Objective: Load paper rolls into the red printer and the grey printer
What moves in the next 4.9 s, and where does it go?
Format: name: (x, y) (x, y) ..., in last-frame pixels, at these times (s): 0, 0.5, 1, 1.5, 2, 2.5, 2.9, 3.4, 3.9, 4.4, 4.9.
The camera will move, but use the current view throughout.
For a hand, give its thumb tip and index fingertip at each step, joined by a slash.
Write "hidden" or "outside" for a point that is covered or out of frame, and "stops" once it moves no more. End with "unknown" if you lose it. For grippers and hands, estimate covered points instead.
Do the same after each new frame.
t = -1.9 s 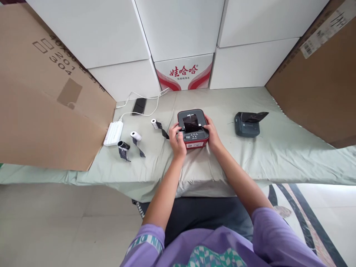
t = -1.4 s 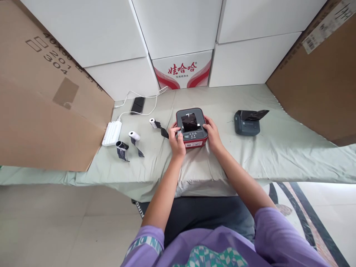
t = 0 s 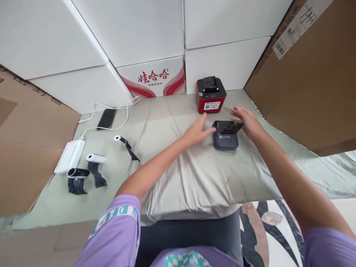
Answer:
grey printer: (226, 136) (187, 133) (169, 141) (166, 141) (166, 141) stops
white paper roll with dark tail: (96, 159) (96, 159) (96, 159) (96, 159) (96, 159) (96, 159) (96, 159) (96, 159) (96, 159) (85, 158) (125, 138)
black paper roll with white end: hidden hidden hidden hidden hidden hidden (166, 130) (141, 111) (108, 145) stops
left hand: (216, 128)/(207, 110) (188, 152)/(179, 127) (170, 157)/(160, 135) stops
right hand: (235, 107)/(231, 107) (199, 125)/(190, 122) unknown

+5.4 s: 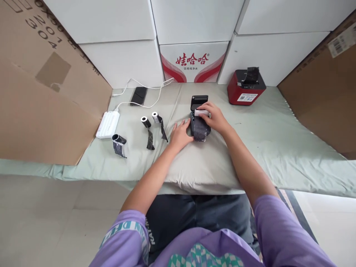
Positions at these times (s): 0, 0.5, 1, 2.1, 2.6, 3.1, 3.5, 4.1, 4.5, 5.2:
red printer: (246, 88) (246, 88) (246, 88) (246, 88) (246, 88) (240, 87) (199, 116) (197, 123) stops
grey printer: (200, 123) (200, 121) (200, 124) (224, 123) (255, 125) stops
left hand: (195, 137)/(192, 118) (198, 138)/(192, 118) (198, 138)/(191, 118) (219, 139)/(215, 117) (253, 126)/(240, 114) (234, 86)/(232, 91) (189, 121)/(191, 122) (184, 123)/(185, 106) (186, 123)/(184, 107) (186, 115)/(189, 116)
right hand: (200, 114)/(196, 111) (202, 108)/(200, 103) (203, 115)/(201, 108) (241, 104)/(224, 105) (275, 100)/(257, 105) (245, 96)/(246, 82) (206, 130)/(209, 108) (217, 110)/(208, 108) (216, 107)/(205, 110) (210, 99)/(204, 107)

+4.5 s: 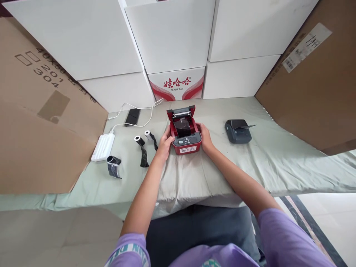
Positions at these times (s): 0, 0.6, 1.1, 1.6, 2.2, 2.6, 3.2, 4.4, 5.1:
black paper roll with white end: (139, 140) (139, 140) (139, 140) (139, 140) (139, 140) (138, 132) (183, 128) hidden hidden
thin black paper roll: (183, 128) (183, 128) (181, 129) (120, 142) (129, 144) stops
left hand: (175, 137)/(173, 123) (175, 130)/(177, 131) (184, 134)/(187, 130) (127, 144)/(121, 139) (136, 143)/(134, 131) (141, 135)/(140, 122) (184, 130)/(187, 126) (182, 128)/(180, 138) (190, 149)/(173, 124)
right hand: (201, 120)/(192, 123) (196, 114)/(191, 121) (195, 113)/(191, 121) (194, 113)/(192, 122) (194, 113)/(192, 122) (194, 113)/(192, 122) (194, 113)/(191, 122) (194, 113)/(195, 122) (196, 144)/(192, 122)

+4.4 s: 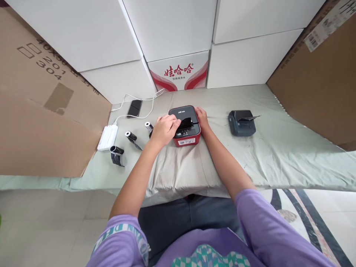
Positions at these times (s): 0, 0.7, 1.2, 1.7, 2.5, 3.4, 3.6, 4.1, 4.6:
red printer: (185, 126) (187, 124) (233, 85) (235, 92) stops
grey printer: (241, 123) (241, 123) (241, 123) (241, 123) (181, 134) stops
left hand: (180, 119)/(178, 130) (189, 141)/(172, 115) (233, 98)/(216, 74) (235, 105)/(223, 93) (179, 134)/(172, 123) (185, 148)/(177, 130) (184, 148)/(175, 128) stops
right hand: (194, 104)/(195, 113) (194, 136)/(192, 113) (236, 98)/(235, 77) (249, 98)/(247, 97) unknown

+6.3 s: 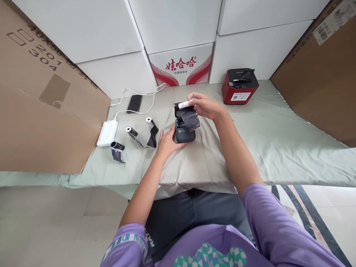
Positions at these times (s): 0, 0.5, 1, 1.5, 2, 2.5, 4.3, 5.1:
white paper roll with dark tail: (186, 105) (176, 103) (156, 115) stops
slim black-and-white paper roll: (150, 122) (150, 122) (150, 122) (144, 117) (188, 113) (189, 110) (187, 116) (190, 117)
right hand: (187, 106)/(190, 101) (177, 107)/(175, 95) (157, 115)/(152, 113) (147, 118)/(142, 116) (191, 117)/(197, 111) (190, 117)/(196, 109) (186, 122)/(185, 113) (193, 110)/(192, 115)

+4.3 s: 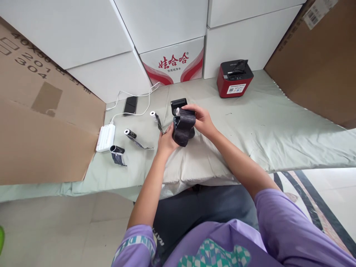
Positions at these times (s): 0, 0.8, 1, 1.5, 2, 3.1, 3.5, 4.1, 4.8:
grey printer: (182, 128) (183, 126) (183, 126) (182, 126) (183, 126) (183, 128) (184, 127) (184, 128) (252, 112)
left hand: (183, 140)/(175, 122) (185, 140)/(174, 121) (185, 140)/(174, 120) (185, 140)/(175, 120) (184, 139)/(175, 120) (182, 140)/(175, 121) (183, 141)/(172, 118) (184, 141)/(174, 120) (249, 128)/(238, 107)
right hand: (183, 119)/(182, 110) (190, 105)/(189, 111) (193, 100)/(191, 110) (187, 107)/(186, 108) (181, 117)/(181, 113) (183, 116)/(180, 114) (186, 123)/(180, 111) (183, 117)/(180, 109) (262, 89)/(250, 94)

